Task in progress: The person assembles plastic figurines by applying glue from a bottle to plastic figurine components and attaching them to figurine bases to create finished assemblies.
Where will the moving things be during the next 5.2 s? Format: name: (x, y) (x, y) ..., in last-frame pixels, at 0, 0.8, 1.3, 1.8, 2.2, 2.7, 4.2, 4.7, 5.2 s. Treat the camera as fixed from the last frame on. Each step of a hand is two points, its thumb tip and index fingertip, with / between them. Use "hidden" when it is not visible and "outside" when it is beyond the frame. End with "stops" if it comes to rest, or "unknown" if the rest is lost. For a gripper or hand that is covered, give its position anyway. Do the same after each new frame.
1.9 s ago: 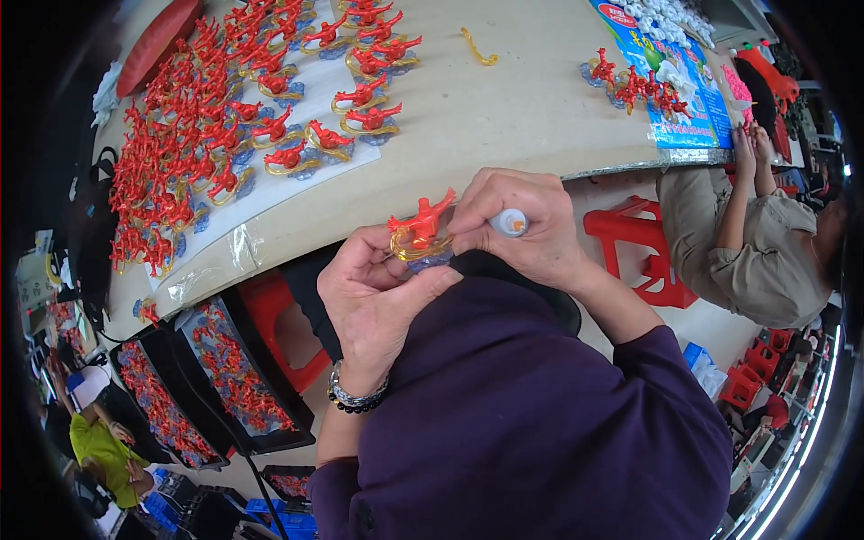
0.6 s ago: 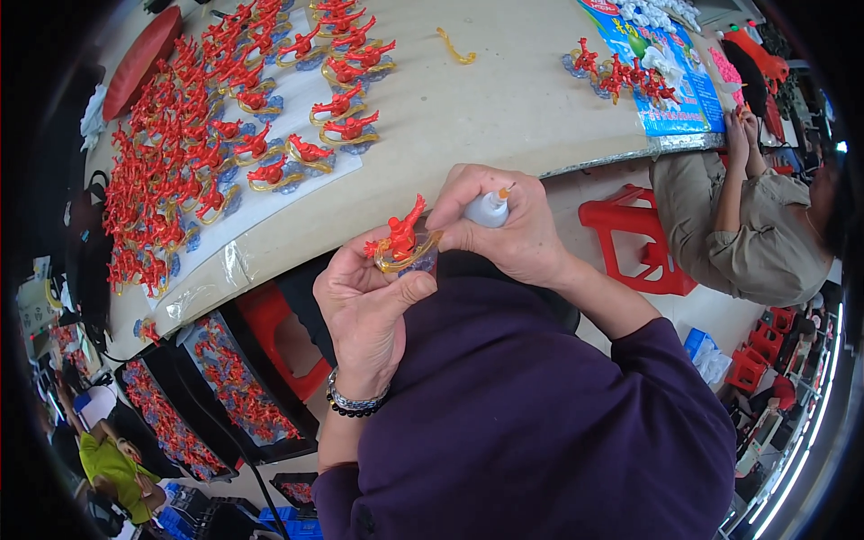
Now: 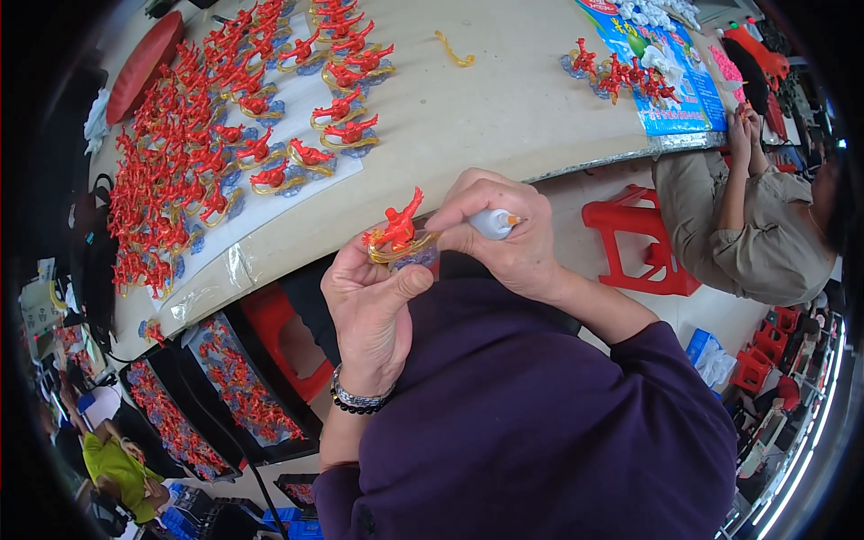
white glue bottle with orange needle tip: (491, 224) (482, 249) (493, 271) (491, 282) (486, 290) (483, 289) (470, 208) stops
red figurine with gold ribbon and blue base: (401, 235) (396, 220) (407, 222) (410, 225) (410, 225) (412, 219) (403, 218) stops
left hand: (427, 271)/(395, 217) (400, 253)/(406, 210) (397, 251)/(394, 224) (401, 246)/(395, 231) (397, 243)/(400, 218) (395, 236)/(414, 216) (379, 244)/(381, 210) stops
right hand: (435, 243)/(436, 225) (427, 247)/(426, 213) (445, 247)/(441, 224) (448, 250)/(439, 233) (441, 253)/(436, 242) (444, 254)/(438, 230) (503, 218)/(492, 196) (497, 224)/(483, 200) (497, 223)/(485, 202)

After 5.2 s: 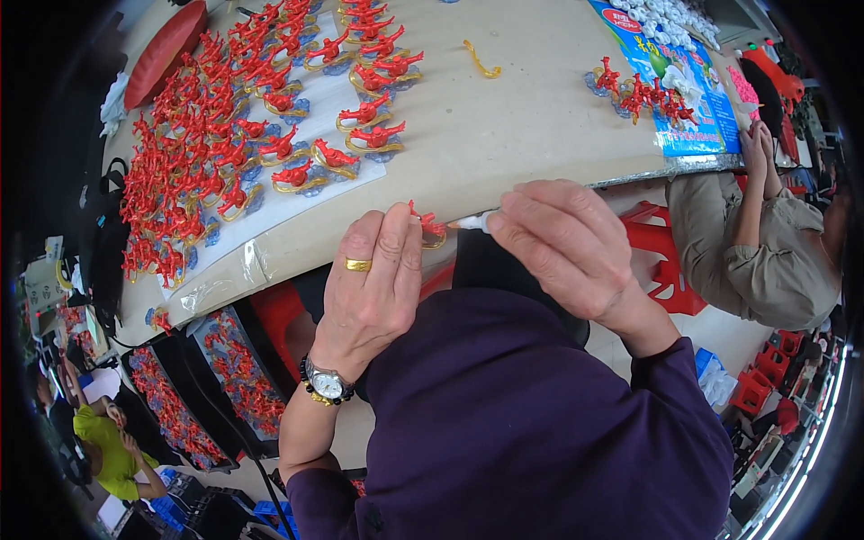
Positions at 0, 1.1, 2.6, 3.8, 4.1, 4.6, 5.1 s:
white glue bottle with orange needle tip: (486, 223) (510, 228) (539, 295) (516, 252) (509, 251) (521, 244) (497, 257)
red figurine with gold ribbon and blue base: (427, 227) (451, 236) (467, 272) (453, 245) (447, 237) (428, 224) (433, 220)
left hand: (401, 253)/(407, 219) (441, 258)/(417, 223) (447, 274)/(440, 262) (460, 270)/(443, 222) (437, 253)/(435, 222) (401, 224)/(429, 219) (409, 228)/(432, 223)
right hand: (517, 238)/(508, 219) (454, 253)/(453, 219) (475, 280)/(483, 267) (462, 257)/(463, 229) (456, 261)/(447, 216) (465, 252)/(456, 224) (451, 271)/(436, 227)

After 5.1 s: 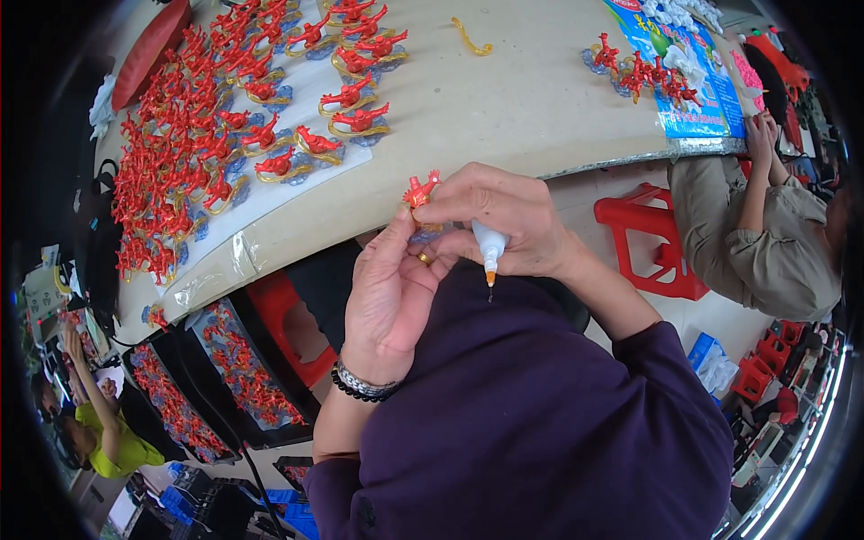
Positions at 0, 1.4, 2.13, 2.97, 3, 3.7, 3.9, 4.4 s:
white glue bottle with orange needle tip: (489, 242) (488, 254) (497, 255) (522, 273) (522, 273) (520, 279) (518, 281) (495, 287)
red figurine with gold ribbon and blue base: (421, 204) (427, 206) (425, 206) (442, 215) (442, 215) (439, 227) (439, 222) (428, 214)
left hand: (397, 213)/(421, 207) (402, 216)/(423, 207) (406, 212)/(426, 203) (414, 237)/(436, 206) (416, 238)/(437, 206) unknown
right hand: (441, 258)/(423, 212) (437, 247)/(435, 222) (442, 243)/(441, 223) (467, 247)/(469, 235) (469, 248)/(468, 234) (468, 256)/(472, 248) (466, 256)/(472, 251) (459, 255)/(448, 242)

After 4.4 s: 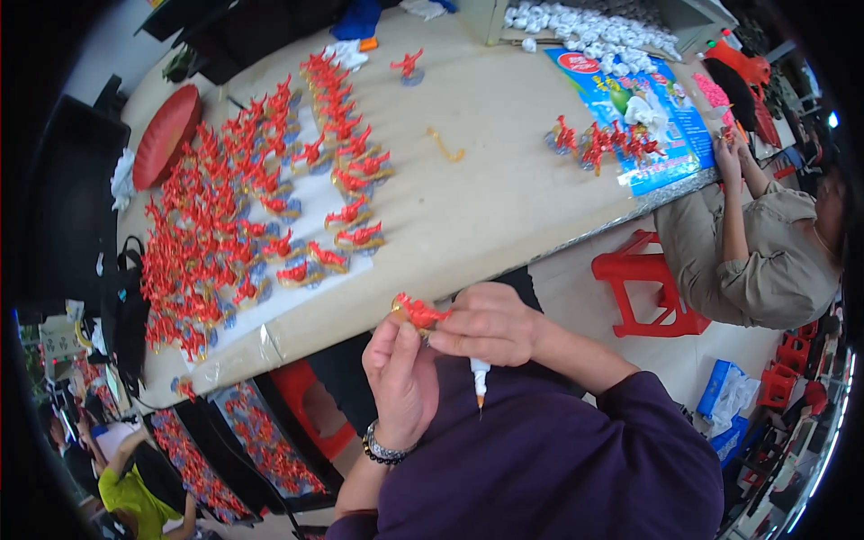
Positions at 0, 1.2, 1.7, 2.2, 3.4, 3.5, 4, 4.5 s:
white glue bottle with orange needle tip: (479, 367) (415, 57) (471, 109) (471, 187) (445, 241) (444, 242) (428, 268) (431, 299)
red figurine with gold ribbon and blue base: (420, 313) (271, 311) (264, 303) (266, 311) (268, 303) stops
red figurine on blue base: (408, 66) (413, 72) (419, 128) (411, 223) (393, 275) (390, 278) (386, 292) (397, 313)
left hand: (405, 326)/(423, 304) (276, 319)/(272, 314) (272, 310)/(249, 310) (283, 313)/(249, 308) (287, 309)/(263, 304) (286, 307)/(265, 302) (281, 327)/(238, 329) (392, 331)/(387, 293)
right hand: (449, 343)/(436, 335) (422, 68)/(409, 56) (430, 123)/(433, 97) (422, 215)/(427, 192) (403, 271)/(405, 250) (401, 271)/(403, 252) (396, 291)/(393, 267) (406, 324)/(396, 297)

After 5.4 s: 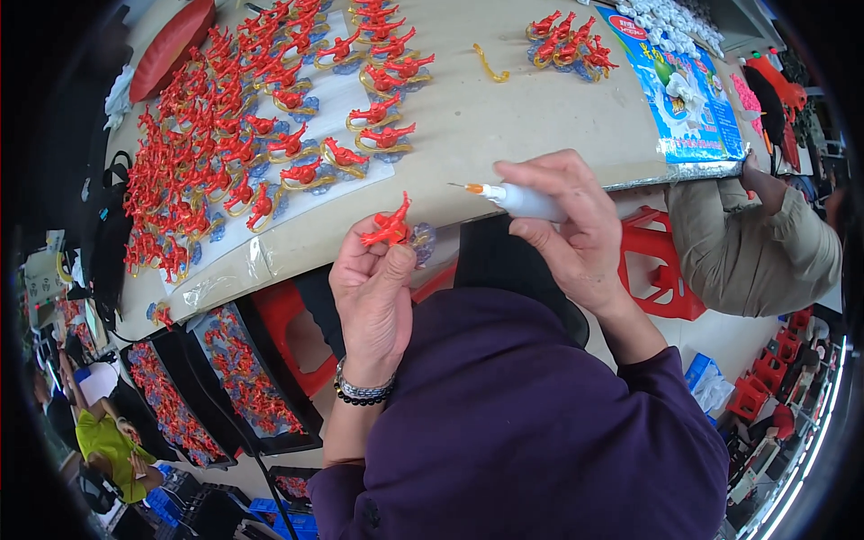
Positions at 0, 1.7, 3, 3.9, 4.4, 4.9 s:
white glue bottle with orange needle tip: (527, 202) (487, 224) (474, 231) (580, 135) (498, 91) (539, 114)
red figurine on blue base: (398, 231) (391, 240) (411, 230) (417, 234) (423, 239) (428, 240)
curved translucent gold ribbon piece: (487, 66) (487, 66) (487, 66) (487, 66) (513, 58) (506, 119)
left hand: (400, 245)/(392, 206) (390, 254)/(379, 222) (416, 262)/(422, 220) (411, 268)/(428, 226) (422, 282)/(428, 232) (427, 286)/(431, 233)
right hand: (519, 223)/(511, 183) (510, 228)/(508, 216) (500, 239)/(496, 229) (538, 139)/(552, 118) (516, 94)/(508, 87) (538, 106)/(529, 96)

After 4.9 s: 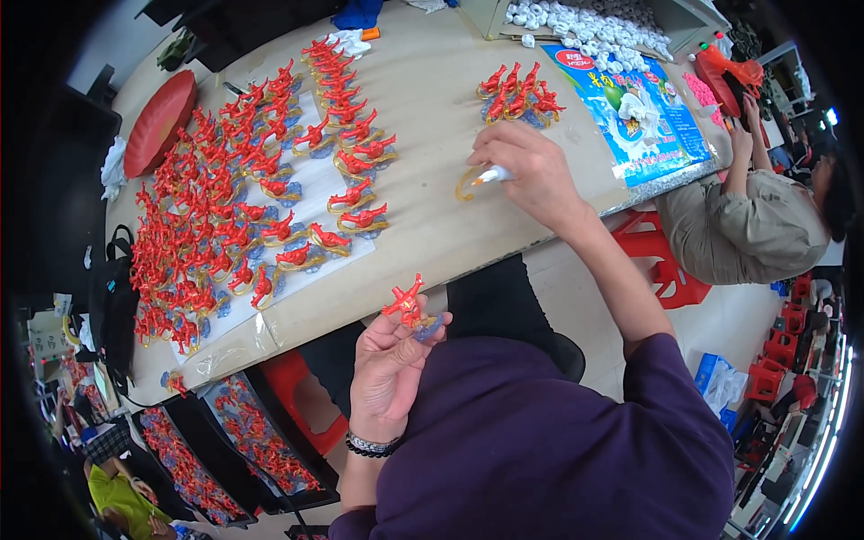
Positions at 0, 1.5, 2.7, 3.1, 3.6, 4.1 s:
white glue bottle with orange needle tip: (497, 173) (489, 258) (471, 284) (468, 291) (462, 284) (473, 274)
red figurine on blue base: (410, 306) (394, 304) (409, 307) (406, 309) (396, 304) (413, 287)
curved translucent gold ribbon piece: (466, 185) (433, 299) (409, 330) (405, 329) (397, 320) (405, 307)
left hand: (414, 346)/(413, 299) (423, 339)/(397, 293) (427, 340)/(406, 305) (422, 333)/(402, 297) (414, 326)/(396, 286) (422, 314)/(407, 281)
right hand: (495, 165)/(485, 158) (450, 273)/(451, 268) (435, 314)/(436, 305) (435, 310)/(437, 304) (432, 315)/(435, 306) (440, 297)/(437, 290)

